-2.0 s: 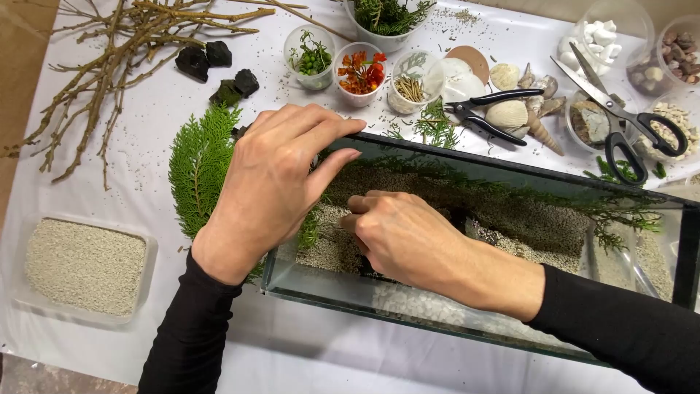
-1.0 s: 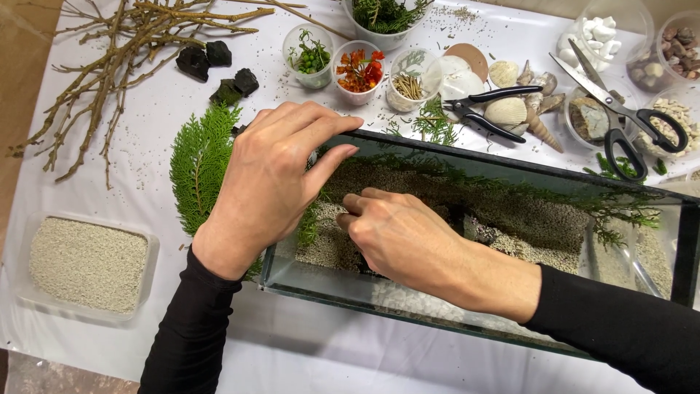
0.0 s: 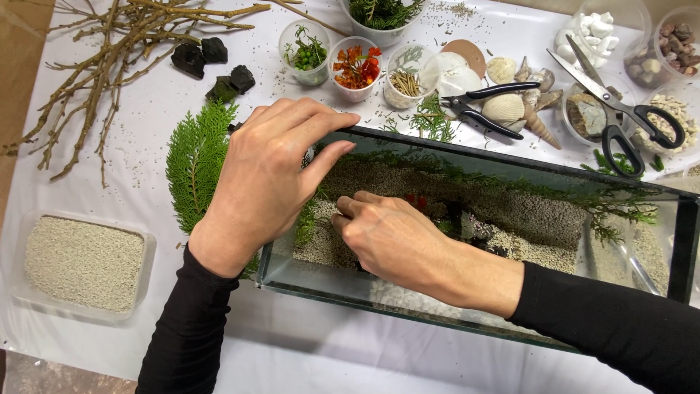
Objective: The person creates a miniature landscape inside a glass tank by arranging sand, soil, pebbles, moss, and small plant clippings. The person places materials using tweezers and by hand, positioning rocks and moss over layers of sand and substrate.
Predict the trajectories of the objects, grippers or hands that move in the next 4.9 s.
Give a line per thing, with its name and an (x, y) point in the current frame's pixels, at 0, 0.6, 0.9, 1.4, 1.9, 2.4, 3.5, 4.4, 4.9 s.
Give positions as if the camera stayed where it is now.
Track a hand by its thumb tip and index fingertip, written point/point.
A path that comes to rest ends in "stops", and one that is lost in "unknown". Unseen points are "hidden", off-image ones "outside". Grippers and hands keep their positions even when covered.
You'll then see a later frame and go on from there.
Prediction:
curved metal tweezers: hidden hidden hidden (386, 225) (477, 94) (462, 96) (448, 104) (459, 67) (479, 92)
small green plant sprig: hidden hidden hidden hidden hidden hidden hidden (419, 80) (411, 96)
left hand: (350, 143)/(353, 120) (352, 143)/(353, 119) (352, 143)/(353, 119) (353, 146)/(353, 117) (289, 59)/(280, 31) (312, 47)/(301, 49) (305, 40)/(299, 47) (412, 85)/(387, 93) (395, 120)/(388, 98)
right hand: (359, 230)/(355, 229) (355, 228)/(354, 228) (357, 226)/(359, 228) (408, 229)/(412, 238) (461, 107)/(458, 87) (452, 106)/(446, 88) (444, 116)/(439, 95) (417, 98)/(425, 68) (425, 98)/(426, 88)

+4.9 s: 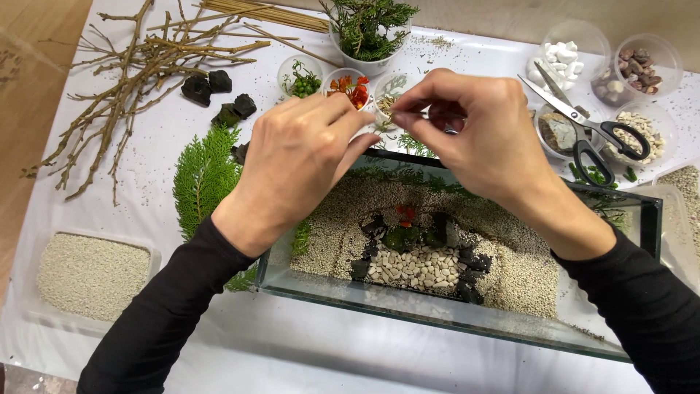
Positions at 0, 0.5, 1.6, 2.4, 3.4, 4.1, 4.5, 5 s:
curved metal tweezers: (440, 114) (443, 130) (417, 138) (413, 137) hidden hidden hidden hidden
small green plant sprig: (384, 118) (376, 131) (364, 131) (365, 129) hidden hidden hidden hidden
left hand: (372, 140)/(365, 120) (360, 134)/(351, 130) (350, 133)/(345, 132) (356, 135)/(346, 126) (336, 139)/(323, 139) stops
right hand: (395, 120)/(395, 112) (393, 131)/(394, 70) (409, 137)/(399, 133) (407, 134)/(394, 131) (356, 227)/(355, 224) (353, 230)/(349, 227) (348, 230)/(342, 220) (351, 228)/(351, 228)

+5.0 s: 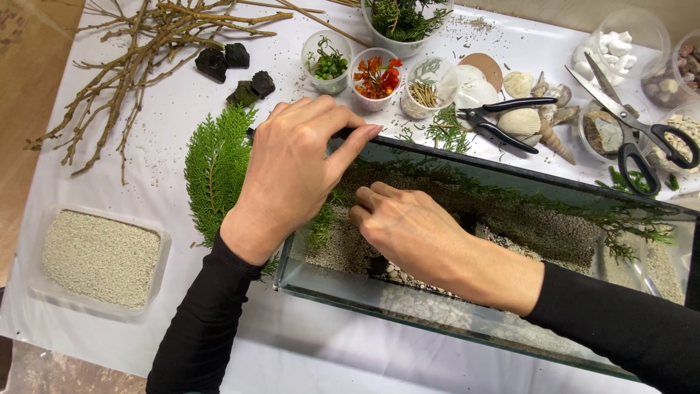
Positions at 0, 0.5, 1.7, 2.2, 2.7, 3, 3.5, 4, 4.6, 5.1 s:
left hand: (376, 130)/(356, 131) (374, 131)/(356, 131) (374, 130)/(356, 132) (374, 130)/(356, 132) (374, 129)/(356, 131) (375, 130)/(357, 131) (374, 130)/(356, 132) (375, 129)/(357, 131) (375, 129)/(357, 133) (369, 120)/(345, 114)
right hand: (376, 223)/(376, 223) (378, 221)/(376, 222) (368, 225)/(374, 225) (368, 223)/(371, 226) (371, 225)/(369, 226) (372, 224)/(367, 225) (374, 224)/(373, 229) (374, 224)/(365, 224) (374, 224)/(373, 226) (458, 221)/(438, 228)

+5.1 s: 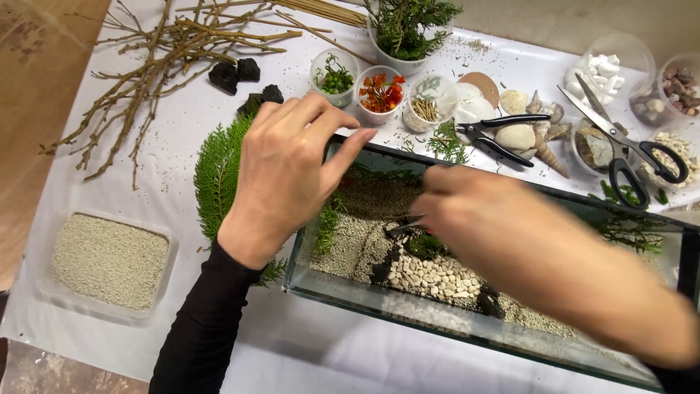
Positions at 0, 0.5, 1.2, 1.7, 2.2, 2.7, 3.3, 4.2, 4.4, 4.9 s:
curved metal tweezers: (409, 224) (385, 53) (336, 62) (310, 72) (309, 73) (304, 83) (310, 69) (307, 80) (309, 71) (348, 25)
left hand: (373, 133)/(351, 127) (350, 151)/(338, 130) stops
right hand: (455, 229)/(437, 236) (390, 66)/(385, 46) (340, 75)/(356, 53) (325, 70)/(337, 67) (319, 77)/(336, 67) (312, 78)/(312, 77) (316, 65)/(327, 53) (319, 57)/(347, 68) (316, 47)/(348, 59) (343, 37)/(338, 33)

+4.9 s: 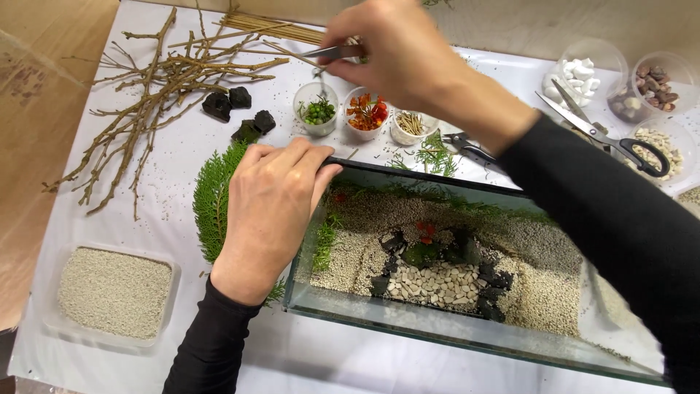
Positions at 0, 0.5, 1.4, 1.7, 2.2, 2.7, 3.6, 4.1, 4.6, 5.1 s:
curved metal tweezers: (331, 53) (452, 149) (466, 170) (456, 188) (467, 168) (465, 143) (450, 186) (454, 190) (426, 237) hidden
small green plant sprig: (319, 72) (406, 169) (413, 188) (407, 187) (416, 184) (418, 173) (417, 177) (412, 188) (383, 235) (343, 231)
left hand: (338, 169)/(329, 154) (382, 192)/(356, 157) (396, 186)/(380, 185) (394, 189)/(384, 185) (392, 183)/(383, 182) (383, 175)/(372, 181) (384, 178)/(374, 180) (384, 183)/(374, 178) (342, 219)/(331, 198) (337, 223)/(336, 208)
right hand: (327, 64)/(323, 61) (416, 170)/(414, 155) (423, 195)/(421, 168) (412, 200)/(412, 181) (424, 183)/(424, 163) (471, 149)/(453, 143) (429, 191)/(424, 181) (430, 197)/(424, 186) (404, 245)/(395, 235) (364, 234)/(380, 239)

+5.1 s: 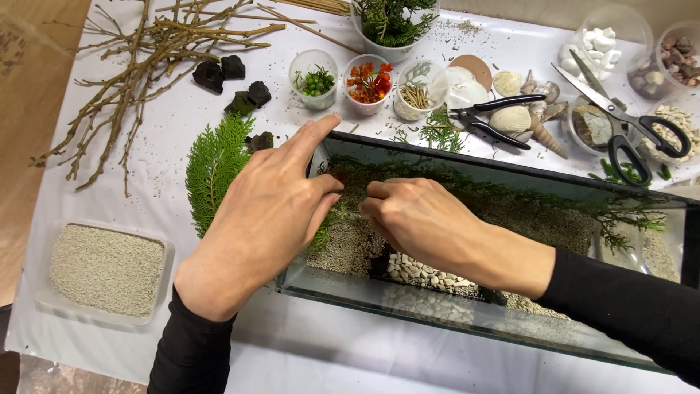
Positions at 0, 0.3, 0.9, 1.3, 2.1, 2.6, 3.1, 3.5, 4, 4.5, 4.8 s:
small green plant sprig: (343, 210) (342, 205) (340, 203) (340, 204) (340, 204) (342, 203) (328, 203) hidden hidden hidden hidden
left hand: (337, 201)/(337, 186) (316, 193)/(331, 190) (312, 193)/(331, 191) (310, 192)/(329, 192) (311, 191)/(330, 190) (309, 191)/(333, 188) (336, 180)/(316, 149) (384, 209)/(386, 135) (384, 223)/(400, 131) (393, 225)/(403, 127) (396, 225)/(405, 125)
right hand: (365, 214)/(382, 219) (362, 212)/(380, 222) (359, 210)/(377, 220) (356, 211)/(377, 220) (358, 211)/(378, 223) (359, 211)/(381, 226) (390, 217)/(402, 219) (413, 40)/(390, 16) (320, 73)/(328, 62) (302, 75)/(314, 66) (297, 77)/(309, 72)

